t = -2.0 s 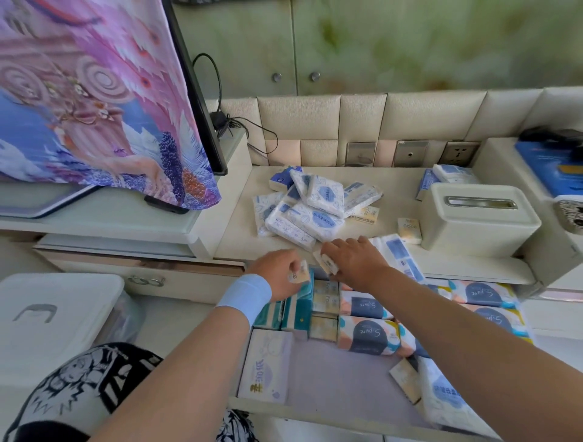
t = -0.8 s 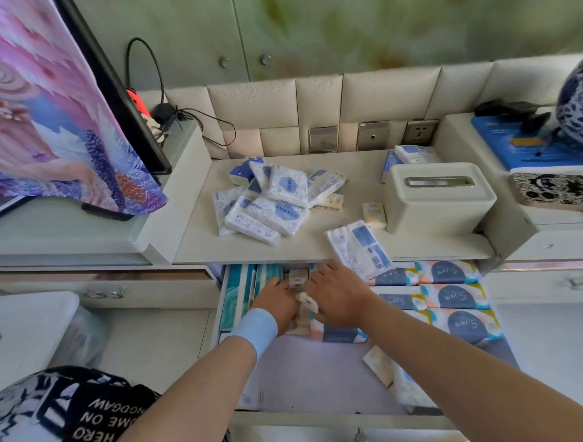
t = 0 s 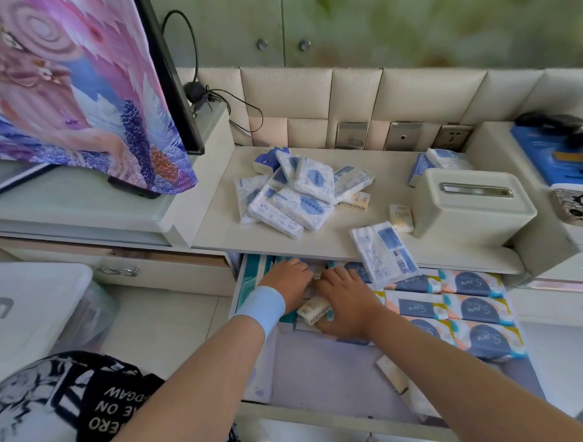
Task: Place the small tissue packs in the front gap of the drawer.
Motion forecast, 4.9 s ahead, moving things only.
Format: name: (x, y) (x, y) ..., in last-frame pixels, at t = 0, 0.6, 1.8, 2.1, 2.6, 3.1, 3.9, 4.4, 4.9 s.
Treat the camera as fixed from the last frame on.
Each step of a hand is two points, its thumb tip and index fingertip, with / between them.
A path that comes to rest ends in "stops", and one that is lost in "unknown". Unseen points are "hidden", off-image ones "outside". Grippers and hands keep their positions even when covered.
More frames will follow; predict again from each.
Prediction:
small cream tissue pack: hidden (315, 281) (313, 294) (312, 297) (312, 293) stops
small cream tissue pack: (313, 310) (311, 319) (315, 312) (303, 334) (306, 326) (310, 315) stops
small cream tissue pack: (393, 373) (393, 373) (393, 373) (393, 373) (393, 373) (393, 373) (385, 370) (369, 364) (342, 248)
left hand: (300, 282)/(307, 274) (308, 275)/(314, 271) (301, 314)/(307, 306) (292, 319)/(309, 292) (306, 330)/(301, 293) (307, 320)/(306, 290) (367, 381)/(376, 354) (364, 376)/(355, 367) (336, 244)/(335, 228)
right hand: (314, 321)/(323, 294) (316, 322)/(327, 315) (315, 317)/(321, 307) (325, 357)/(324, 339) (319, 351)/(322, 323) (322, 335)/(320, 304) (393, 390)/(394, 355) (369, 376)/(380, 374) (370, 287)/(380, 247)

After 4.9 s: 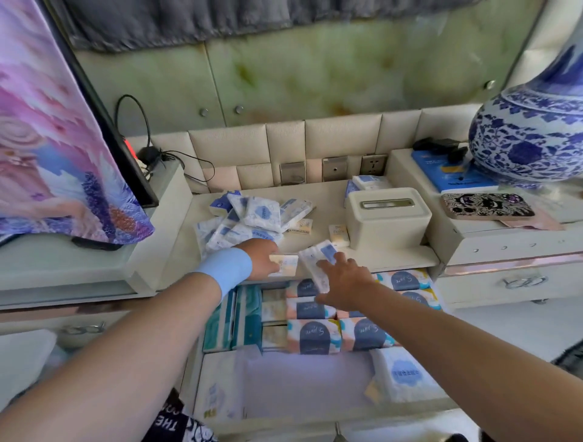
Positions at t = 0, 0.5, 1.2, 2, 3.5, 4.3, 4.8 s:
small cream tissue pack: (283, 265) (284, 237) (276, 234) (284, 229) (270, 325) (279, 328) (274, 332)
small cream tissue pack: (339, 234) (336, 228) hidden hidden (295, 311) (300, 314) (283, 311)
small cream tissue pack: (302, 225) (302, 225) (302, 225) (301, 209) (295, 315) (291, 317) (288, 318)
left hand: (278, 263)/(278, 251) (276, 232)/(282, 230) (269, 229)/(275, 228) (279, 220)/(276, 219) (259, 313)/(263, 313) (266, 328)/(270, 318) (274, 318)/(279, 292)
right hand: (316, 296)/(320, 261) (306, 247)/(298, 236) (304, 237)/(300, 219) (310, 217)/(303, 197) (301, 324)/(297, 303) (306, 326)/(295, 299) (282, 328)/(274, 291)

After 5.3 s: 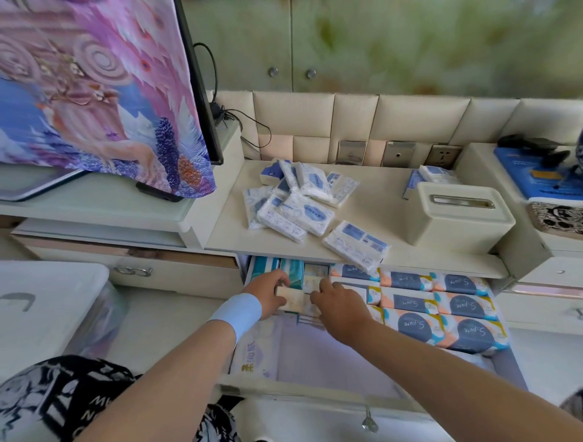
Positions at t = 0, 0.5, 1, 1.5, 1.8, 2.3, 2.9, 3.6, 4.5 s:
small cream tissue pack: (291, 299) (292, 295) (319, 315) (317, 308) hidden hidden hidden hidden hidden
small cream tissue pack: (312, 304) (310, 289) hidden hidden hidden (320, 294) (333, 297) hidden (318, 290)
left hand: (283, 298)/(288, 284) (291, 305)/(293, 281) (316, 317)/(314, 302) (313, 311)/(314, 298) (290, 294)/(294, 278) (313, 297)/(319, 280) (304, 282)/(316, 276) (305, 302)/(310, 286) (390, 378)/(385, 360)
right hand: (323, 315)/(313, 295) (318, 294)/(315, 282) (338, 318)/(341, 303) (338, 313)/(325, 284) (313, 306)/(300, 272) (321, 298)/(321, 282) (338, 312)/(327, 285) (315, 296)/(318, 284) (427, 400)/(400, 367)

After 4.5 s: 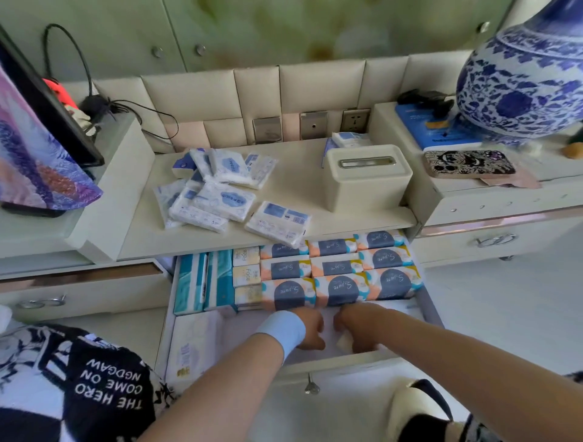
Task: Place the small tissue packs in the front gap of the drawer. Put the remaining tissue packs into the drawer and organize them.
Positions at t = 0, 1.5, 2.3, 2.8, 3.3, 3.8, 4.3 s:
small cream tissue pack: (344, 341) (245, 299) (246, 296) stops
white tissue pack with blue logo: hidden hidden (386, 330) (388, 330) (371, 311) (318, 332) (268, 327)
white tissue pack with blue logo: hidden hidden (375, 328) (375, 328) (375, 328) (367, 325) (318, 299)
left hand: (324, 341)/(322, 325) (237, 308)/(237, 287) (277, 282)/(275, 281) (350, 324)/(350, 317) (372, 321)/(368, 306) (306, 323)/(314, 303) (270, 315)/(269, 285)
right hand: (360, 351)/(337, 328) (244, 307)/(252, 284) (304, 274)/(297, 280) (411, 340)/(397, 309) (377, 315)/(368, 299) (397, 338)/(383, 306) (327, 305)/(333, 301)

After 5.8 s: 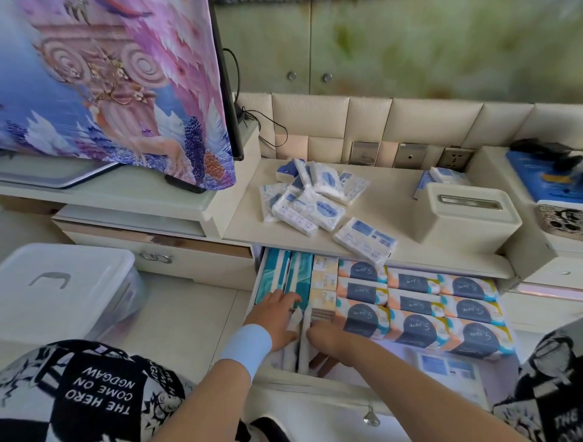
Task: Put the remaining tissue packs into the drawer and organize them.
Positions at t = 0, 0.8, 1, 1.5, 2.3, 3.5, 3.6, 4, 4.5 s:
white tissue pack with blue logo: (451, 376) (451, 376) (451, 376) (445, 375) (400, 323) (319, 274) (305, 268) (319, 282) (322, 345)
white tissue pack with blue logo: (365, 241) (365, 241) (365, 241) (365, 241) (365, 241) (357, 227) (358, 235) (361, 285) (359, 351)
left hand: (298, 332)/(299, 298) (333, 314)/(336, 304) (380, 338)/(383, 338) (426, 386)/(407, 362) (376, 323)/(370, 319) (310, 264)/(304, 266) (299, 261)/(291, 254) (314, 270)/(308, 252) (319, 332)/(324, 307)
right hand: (311, 333)/(305, 336) (347, 340)/(336, 333) (402, 352)/(403, 356) (457, 392)/(449, 373) (411, 307)/(425, 325) (370, 235)/(370, 241) (370, 236)/(369, 239) (380, 269)/(374, 273) (381, 327)/(364, 336)

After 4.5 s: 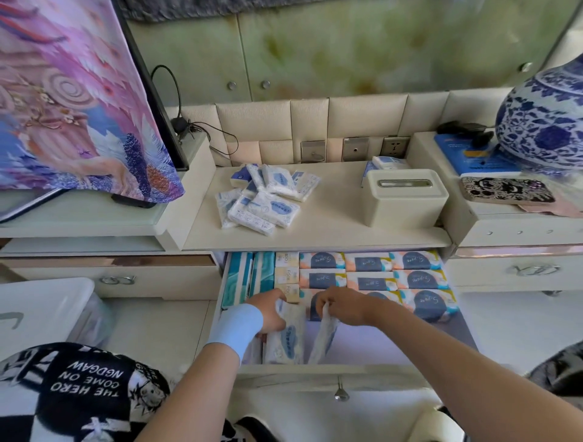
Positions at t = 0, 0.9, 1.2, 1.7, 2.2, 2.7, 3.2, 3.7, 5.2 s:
white tissue pack with blue logo: (287, 334) (290, 339) (296, 317) (289, 340) (278, 339) (279, 336) stops
white tissue pack with blue logo: (323, 334) (308, 334) (306, 316) (311, 339) (292, 337) (288, 337) (299, 332) stops
white tissue pack with blue logo: (251, 218) (251, 218) (251, 218) (251, 218) (251, 218) (251, 218) (251, 218) (255, 221) (302, 265)
white tissue pack with blue logo: (275, 209) (275, 209) (275, 209) (275, 209) (275, 209) (275, 209) (275, 209) (268, 206) (330, 219)
left hand: (282, 322)/(286, 299) (292, 320)/(292, 320) (295, 307)/(296, 300) (287, 335)/(289, 305) (269, 317)/(284, 293) (274, 322)/(280, 294) (276, 255)/(275, 237) (247, 218)/(242, 200) (288, 253)/(283, 252)
right hand: (338, 308)/(322, 318) (311, 319)/(315, 317) (287, 336)/(314, 296) (318, 345)/(321, 340) (288, 323)/(286, 329) (288, 328)/(278, 311) (297, 255)/(287, 253) (276, 227)/(277, 199) (329, 242)/(326, 237)

